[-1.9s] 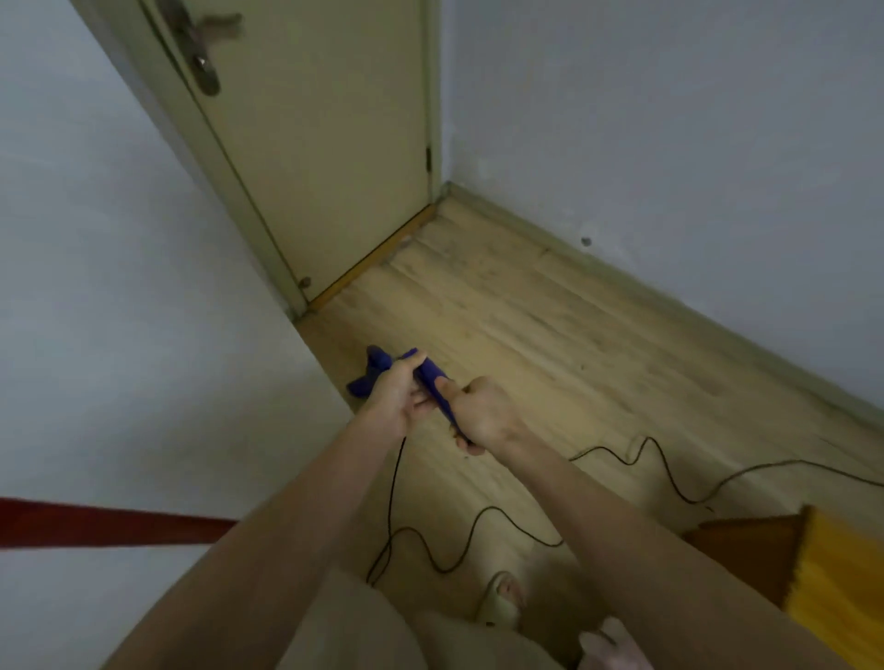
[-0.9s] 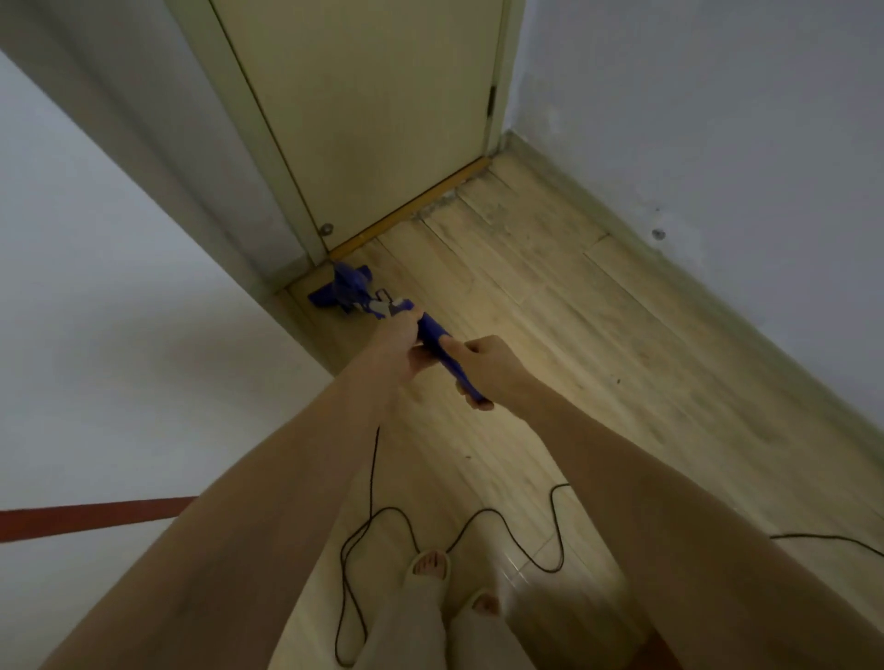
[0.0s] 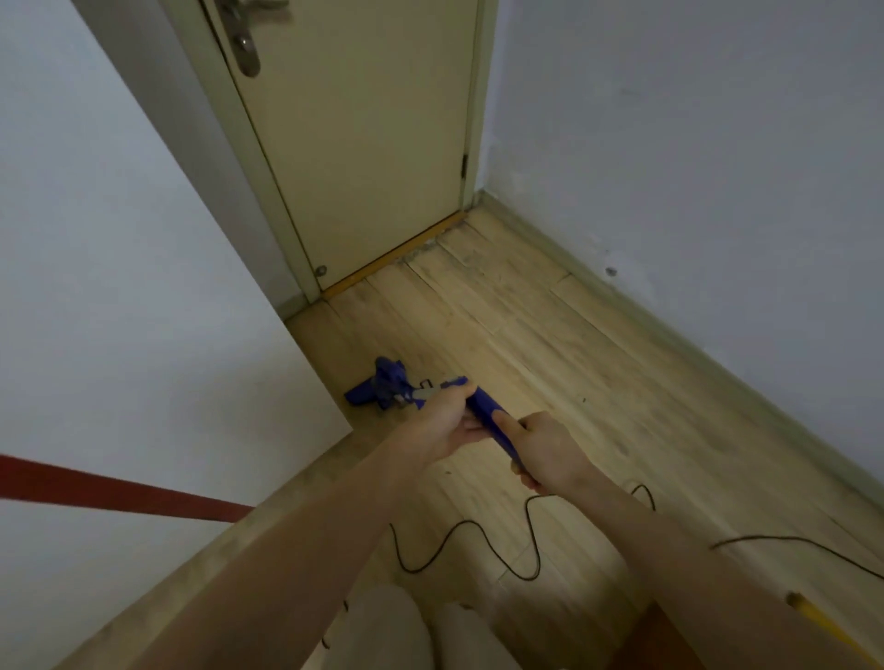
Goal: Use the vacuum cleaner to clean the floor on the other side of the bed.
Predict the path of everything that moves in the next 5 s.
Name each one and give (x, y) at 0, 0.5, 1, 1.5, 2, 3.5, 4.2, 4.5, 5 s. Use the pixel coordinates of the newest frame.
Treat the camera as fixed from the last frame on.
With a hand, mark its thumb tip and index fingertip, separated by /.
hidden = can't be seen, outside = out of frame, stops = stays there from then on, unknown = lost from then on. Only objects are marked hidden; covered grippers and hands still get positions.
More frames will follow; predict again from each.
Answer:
blue corded stick vacuum cleaner: (445, 388) (389, 563) outside outside outside (513, 357) (541, 318) (523, 271) (500, 187)
left hand: (478, 386)/(485, 400) (408, 535)/(418, 550) (223, 664)/outside outside (252, 643)/outside (523, 367)/(525, 384) (549, 327)/(546, 344) (528, 282)/(529, 296) (503, 194)/(504, 208)
right hand: (497, 408)/(504, 451) (388, 601)/outside outside outside outside (523, 395)/(516, 423) (557, 347)/(545, 376) (529, 296)/(519, 319) (500, 204)/(491, 226)

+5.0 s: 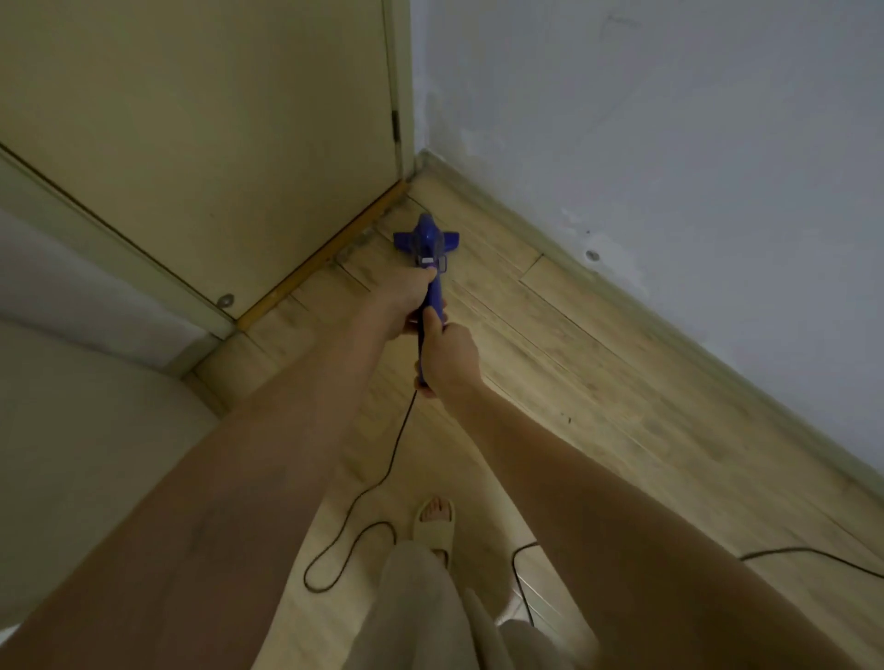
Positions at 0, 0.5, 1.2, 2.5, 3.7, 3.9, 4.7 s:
blue corded stick vacuum cleaner: (430, 264) (458, 251) (535, 510) (476, 248) (520, 541) (502, 491) (458, 307)
left hand: (436, 271)/(441, 286) (473, 262)/(476, 280) (535, 476)/(520, 476) (495, 261)/(488, 273) (532, 504)/(534, 520) (516, 458)/(522, 486) (472, 324)/(469, 340)
right hand: (430, 308)/(423, 333) (474, 295)/(468, 326) (561, 554)/(554, 609) (502, 285)/(498, 320) (529, 589)/(490, 605) (505, 537)/(472, 549) (454, 360)/(437, 384)

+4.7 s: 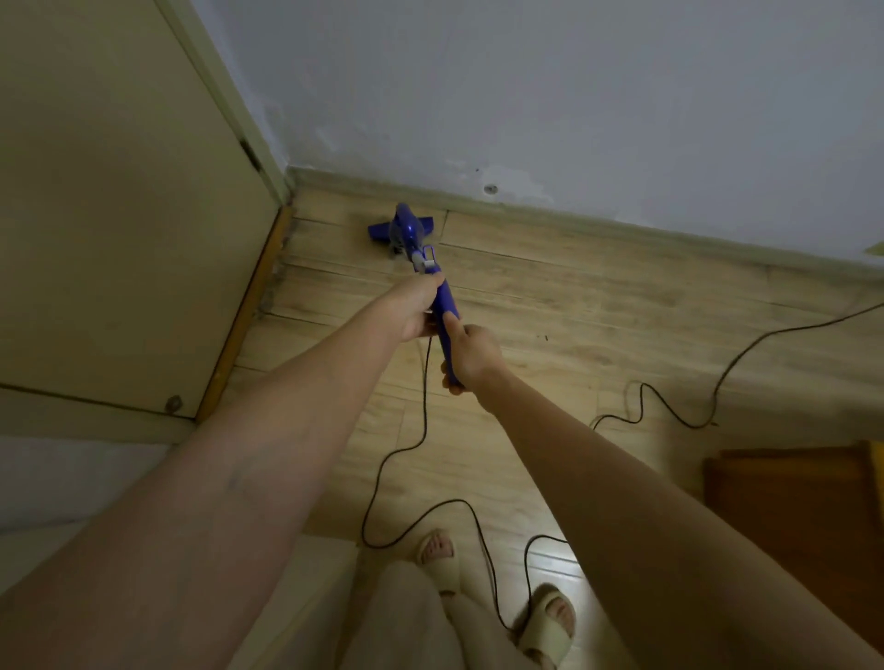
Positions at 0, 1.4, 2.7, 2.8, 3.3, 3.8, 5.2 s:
blue corded stick vacuum cleaner: (424, 265) (616, 624) (514, 280) (526, 287) (673, 466) outside (596, 288)
left hand: (444, 275)/(447, 294) (615, 553)/(595, 557) (541, 294)/(534, 312) (554, 300)/(545, 317) (681, 437)/(669, 451) (871, 664)/outside (615, 302)/(600, 319)
right hand: (448, 311)/(443, 343) outside (550, 336)/(536, 371) (565, 340)/(552, 381) (732, 506)/(702, 551) outside (612, 343)/(593, 367)

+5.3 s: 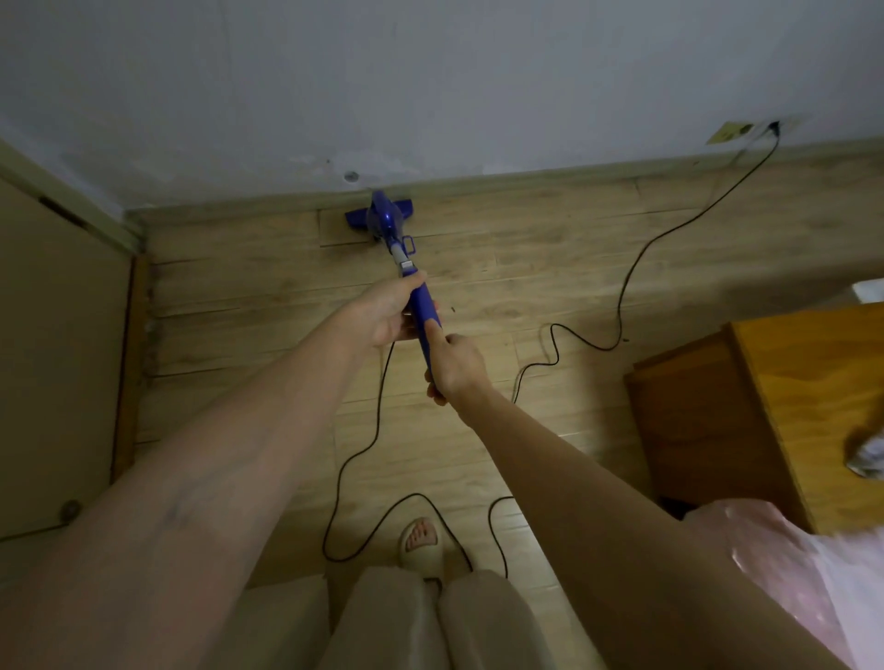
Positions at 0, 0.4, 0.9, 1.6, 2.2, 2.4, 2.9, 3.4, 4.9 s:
blue corded stick vacuum cleaner: (406, 267) (413, 296) (568, 463) (594, 443) (369, 271) (340, 253) (388, 274) (593, 447) (405, 261)
left hand: (429, 276)/(430, 295) (439, 300)/(441, 321) (555, 426)/(560, 443) (592, 416)/(573, 419) (402, 269)/(409, 285) (371, 253)/(376, 269) (417, 268)/(424, 287) (580, 392)/(578, 417) (425, 264)/(435, 292)
right hand: (432, 319)/(424, 354) (439, 344)/(436, 391) (609, 486)/(608, 547) (643, 461)/(642, 507) (426, 300)/(433, 341) (388, 283)/(396, 319) (438, 304)/(436, 350) (644, 479)/(650, 552) (423, 312)/(406, 355)

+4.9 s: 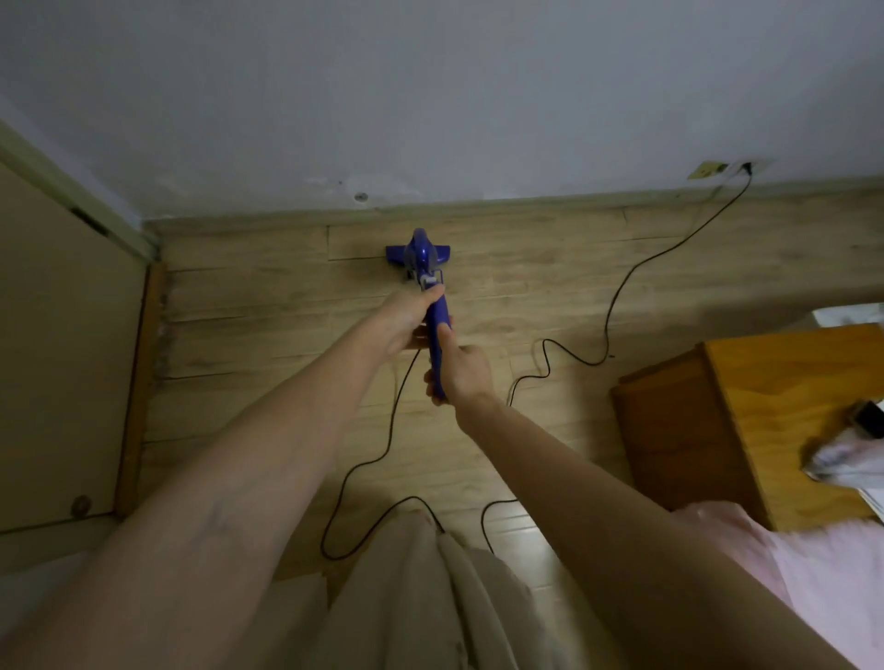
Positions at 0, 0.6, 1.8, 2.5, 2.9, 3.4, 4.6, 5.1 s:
blue corded stick vacuum cleaner: (430, 282) (542, 369) (596, 349) (552, 305) (613, 373) (594, 435) (582, 185) (597, 130)
left hand: (445, 285)/(451, 308) (561, 347)/(542, 363) (604, 336)/(593, 349) (568, 315)/(561, 328) (618, 353)/(603, 365) (604, 405)/(590, 429) (593, 199)/(580, 227) (608, 142)/(592, 168)
right hand: (445, 325)/(429, 359) (571, 390)/(553, 424) (634, 376)/(610, 405) (581, 350)/(560, 376) (653, 393)/(632, 428) (618, 462)/(578, 480) (589, 216)/(563, 236) (612, 137)/(585, 157)

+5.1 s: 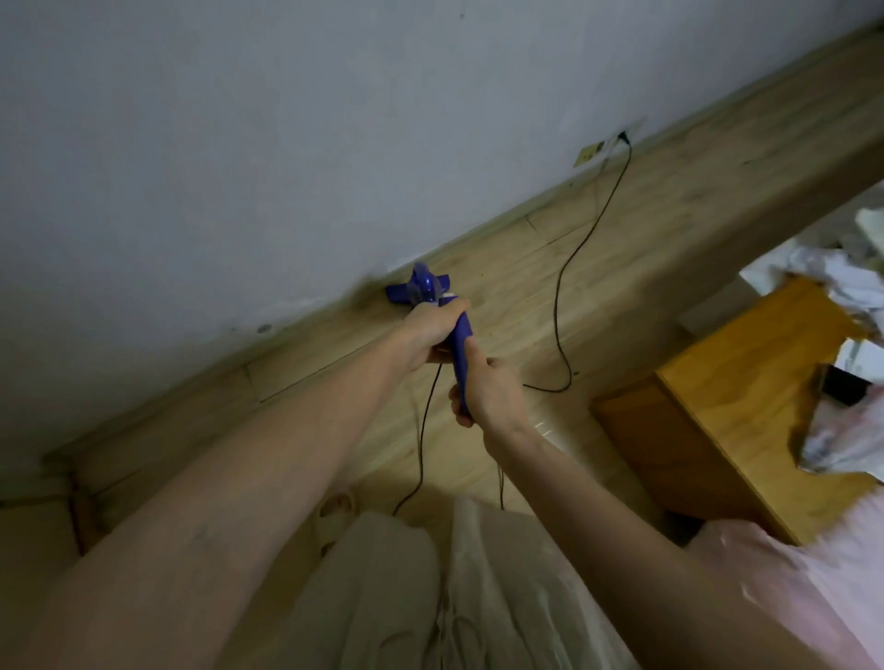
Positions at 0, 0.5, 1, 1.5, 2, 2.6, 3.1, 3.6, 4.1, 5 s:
blue corded stick vacuum cleaner: (453, 311) (377, 335) (327, 326) (385, 286) (434, 339) (327, 374) (368, 315) (435, 249) (476, 210) (330, 247)
left hand: (472, 305)/(468, 324) (404, 315)/(393, 332) (358, 315)/(347, 340) (408, 278)/(402, 301) (460, 325)/(452, 352) (365, 369)/(362, 387) (387, 331)/(387, 346) (453, 262)/(448, 283) (494, 238)/(481, 256) (366, 264)/(364, 287)
right hand: (469, 338)/(451, 371) (370, 337)/(348, 369) (299, 340)/(274, 357) (369, 305)/(344, 321) (426, 356)/(400, 378) (288, 395)/(259, 406) (332, 353)/(337, 358) (416, 279)/(394, 290) (461, 235)/(438, 251) (294, 240)/(271, 242)

